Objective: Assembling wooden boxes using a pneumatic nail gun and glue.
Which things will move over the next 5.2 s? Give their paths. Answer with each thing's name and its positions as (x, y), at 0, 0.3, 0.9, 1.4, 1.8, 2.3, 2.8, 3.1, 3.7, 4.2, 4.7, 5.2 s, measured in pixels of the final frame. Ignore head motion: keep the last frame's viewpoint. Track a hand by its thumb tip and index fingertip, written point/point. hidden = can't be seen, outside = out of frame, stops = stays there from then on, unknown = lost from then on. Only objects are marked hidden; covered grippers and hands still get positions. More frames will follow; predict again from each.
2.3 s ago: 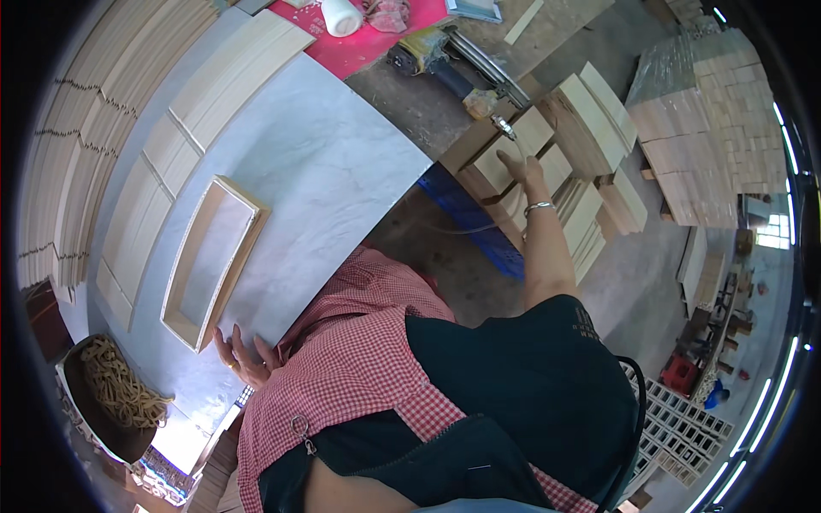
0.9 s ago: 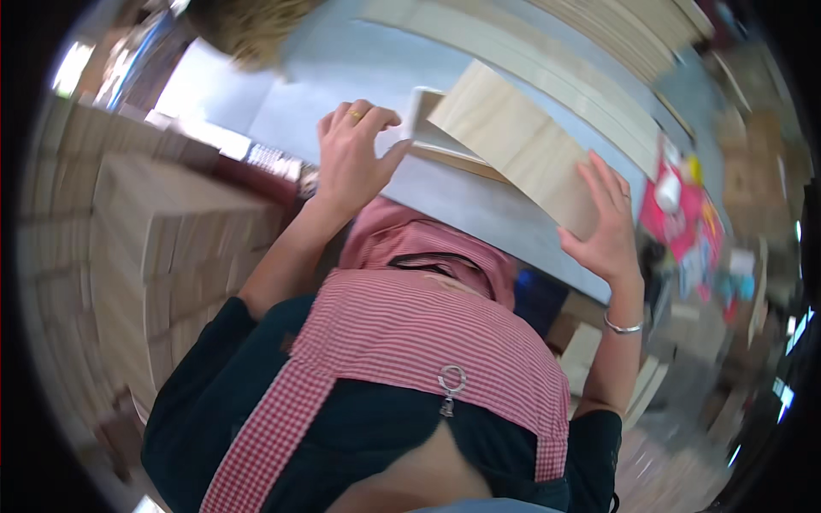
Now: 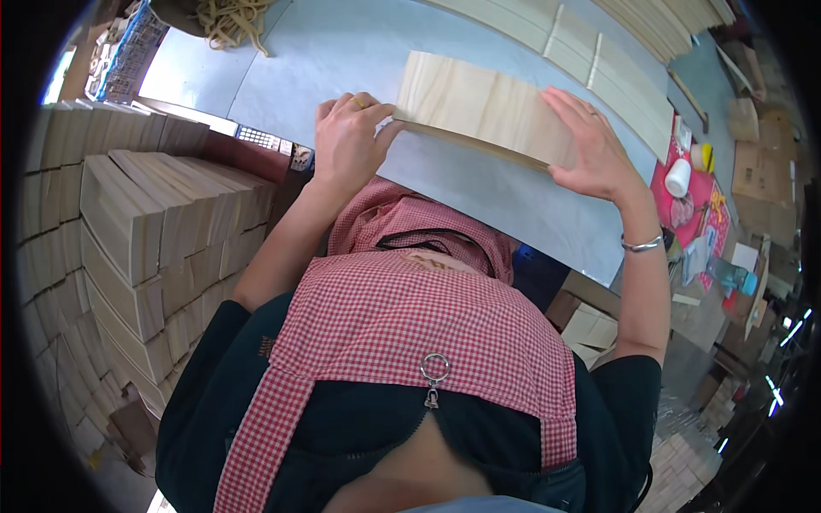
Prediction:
rectangular wooden box frame: (472, 144) (472, 144) (483, 146) (478, 147) (479, 147) (479, 138) (480, 139) (485, 138) (486, 147) (490, 149) (514, 155) (515, 155)
thin flat wooden panel: (485, 109) (484, 109) (496, 112) (498, 113) (501, 114) (495, 113) (491, 117) (494, 110) (493, 115) (498, 114) (520, 117) (518, 117)
yellow pneumatic nail gun: (665, 250) (665, 250) (665, 250) (665, 250) (665, 250) (661, 254) (678, 252) (646, 230) (641, 220) (624, 204) (612, 184) (613, 175)
left hand: (398, 122)/(391, 111) (396, 123)/(390, 113) (388, 120)/(382, 110) (381, 121)/(374, 111) (376, 122)/(368, 107) (542, 159)/(537, 121) (546, 156)/(545, 121) (549, 159)/(556, 116) (548, 162)/(556, 119) (450, 120)/(468, 81) (467, 124)/(475, 95) (465, 125)/(475, 94)
right hand: (561, 159)/(548, 97) (557, 159)/(546, 99) (597, 177)/(607, 162) (576, 182)/(577, 182) (577, 187)/(580, 184) (647, 265)/(664, 267) (661, 261)/(667, 262) (631, 240)/(634, 246) (621, 233)/(625, 236) (605, 224)/(612, 226) (589, 207)/(600, 208) (593, 203)/(604, 201)

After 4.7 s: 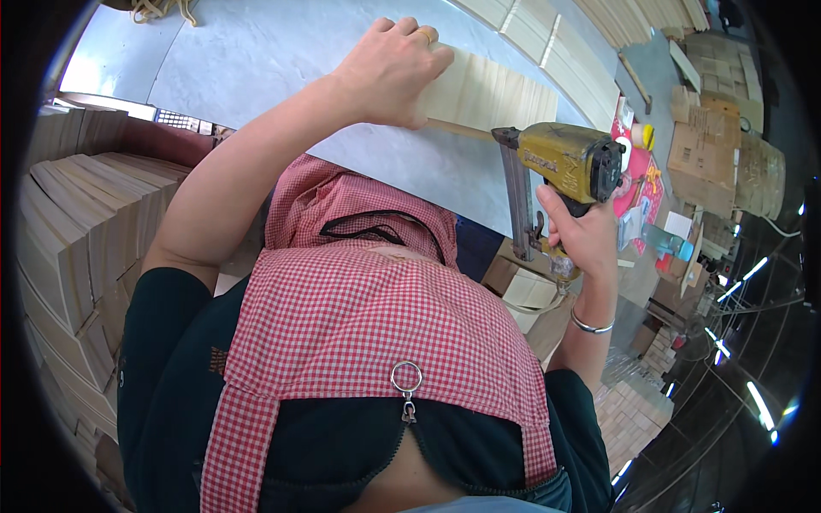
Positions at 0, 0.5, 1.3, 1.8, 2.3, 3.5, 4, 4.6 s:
rectangular wooden box frame: (455, 128) (455, 128) (429, 109) (430, 105) (310, 52) (344, 72) (338, 73) (331, 69)
thin flat wooden panel: (468, 92) (467, 92) (443, 76) (447, 73) (346, 33) (375, 43) (368, 43) (366, 45)
yellow pneumatic nail gun: (566, 167) (567, 157) (482, 142) (488, 140) (516, 160) (480, 162) (478, 160) hidden
left hand: (410, 98)/(423, 68) (409, 98)/(423, 66) (365, 110)/(379, 59) (373, 110)/(387, 56) (356, 186)/(339, 128) outside (293, 5)/outside (374, 137)/(377, 101)
right hand: (542, 188)/(550, 187) (547, 184)/(555, 181) (460, 183)/(472, 159) (454, 189)/(465, 177) (490, 199)/(513, 177) (459, 194)/(468, 169) (459, 196)/(467, 169) unknown

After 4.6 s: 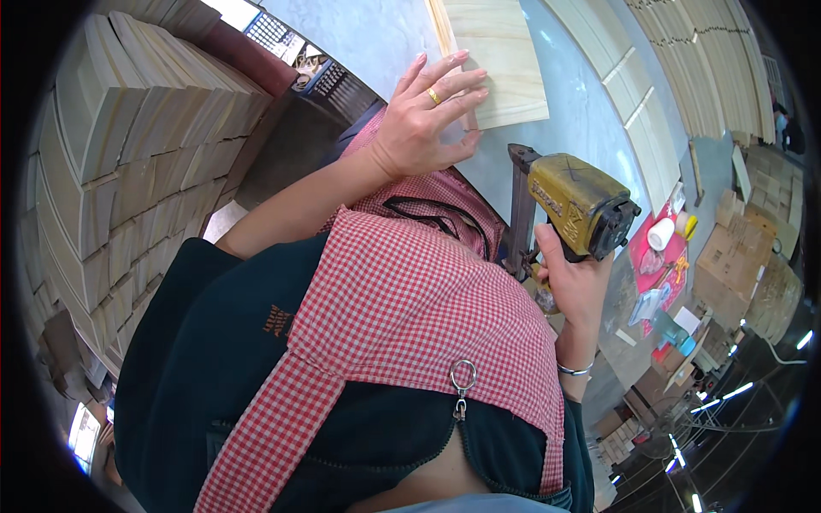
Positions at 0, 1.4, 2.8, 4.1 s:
yellow pneumatic nail gun: hidden (586, 214) (593, 156) (586, 172)
left hand: (467, 130)/(487, 97) (479, 119)/(486, 89) (478, 126)/(490, 86) (472, 128)/(494, 79)

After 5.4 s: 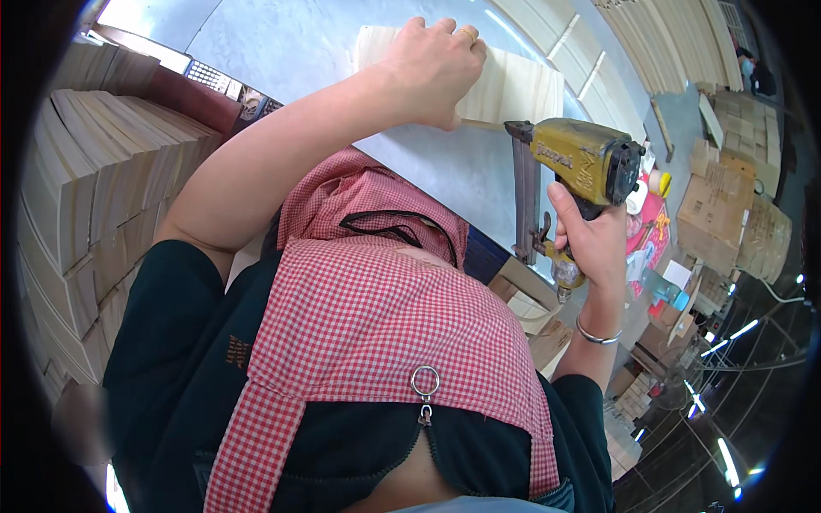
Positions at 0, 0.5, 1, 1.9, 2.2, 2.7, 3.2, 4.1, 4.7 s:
rectangular wooden box frame: (467, 119) (465, 119) (423, 107) (405, 96) (400, 95) (423, 98) (436, 90) (442, 99) (437, 94)
thin flat wooden panel: (472, 80) (471, 78) (452, 71) (442, 60) (431, 49) (439, 68) (451, 57) (445, 96) (438, 93)
yellow pneumatic nail gun: (580, 164) (578, 161) (466, 151) (420, 84) (389, 61) (474, 65) (612, 246) (604, 259) (604, 259)
left hand: (438, 98)/(469, 43) (448, 105)/(478, 37) (381, 118)/(376, 20) (386, 115)/(373, 21) (386, 119)/(372, 21) (379, 112)/(370, 24) (327, 59)/(327, 35) (372, 23)/(365, 2) (360, 3)/outside
right hand: (554, 187)/(560, 191) (553, 183)/(557, 190) (471, 191)/(488, 172) (442, 145)/(472, 137) (424, 119)/(453, 110) (485, 123)/(509, 117) (593, 260)/(609, 256) (525, 135)/(534, 136) (531, 136)/(528, 135)

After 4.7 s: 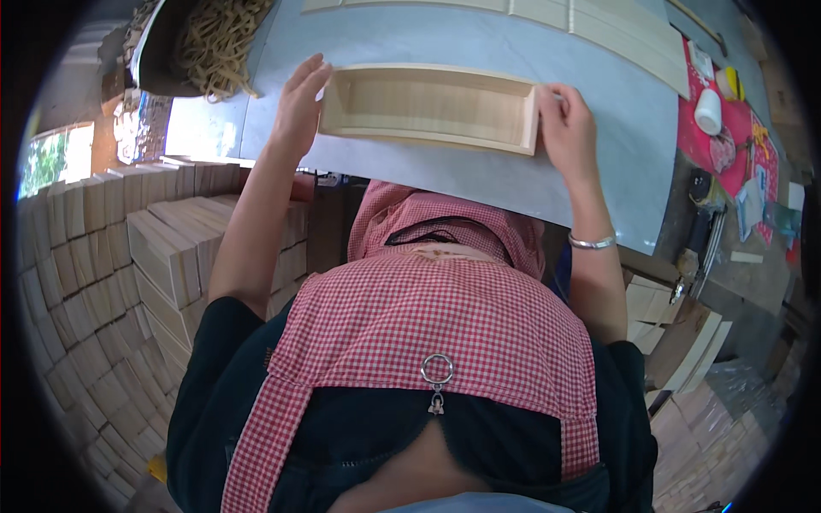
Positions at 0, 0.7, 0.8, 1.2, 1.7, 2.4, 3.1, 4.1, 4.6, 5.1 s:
rectangular wooden box frame: (430, 108) (408, 86) (405, 82) (408, 78) (411, 68) (459, 46) (422, 77) (209, 440) (241, 437) hidden
thin flat wooden panel: (430, 106) (412, 90) (409, 86) (410, 82) (414, 63) hidden hidden (209, 440) (242, 437) hidden
left hand: (327, 75)/(328, 63) (325, 96)/(314, 92) (336, 105)/(308, 92) (500, 154)/(485, 105) (493, 141)/(485, 102) (350, 101)/(324, 70) (368, 105)/(345, 76) (228, 447)/(216, 447) (236, 417)/(226, 407) (210, 439)/(204, 444)
right hand: (540, 99)/(545, 100) (502, 80)/(510, 83) (506, 80)/(513, 83) (507, 102)/(513, 104) (512, 65)/(516, 49) (533, 80)/(520, 80) (520, 88)/(515, 87) (302, 213)/(288, 196) (336, 206)/(323, 192) (477, 75)/(472, 52)

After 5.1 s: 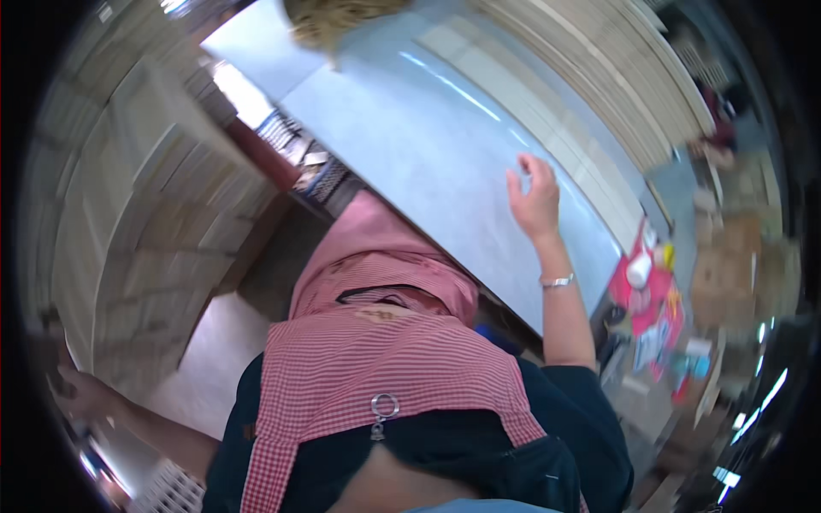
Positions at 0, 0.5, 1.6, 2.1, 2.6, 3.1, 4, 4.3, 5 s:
grooved foldable wooden strip: (545, 126) (532, 154) (512, 167) (489, 181) (490, 174) (490, 172) (449, 164) (442, 159) (475, 162)
tan rubber band: hidden hidden hidden hidden hidden hidden (342, 51) (347, 48) (464, 107)
left hand: (62, 353)/(52, 354) (378, 124)/(388, 88) (435, 119)/(448, 113) (441, 138)/(448, 128) (428, 175)/(441, 137) (419, 176)/(447, 125) (430, 196)/(443, 175) (433, 195)/(447, 161) (427, 185)/(448, 124)
right hand: (513, 180)/(521, 163) (584, 241)/(593, 227) (525, 225)/(533, 219) (485, 212)/(504, 214) (486, 212)/(506, 215) (421, 173)/(445, 175) (360, 77)/(362, 68) (363, 70)/(367, 68) (474, 117)/(475, 125)

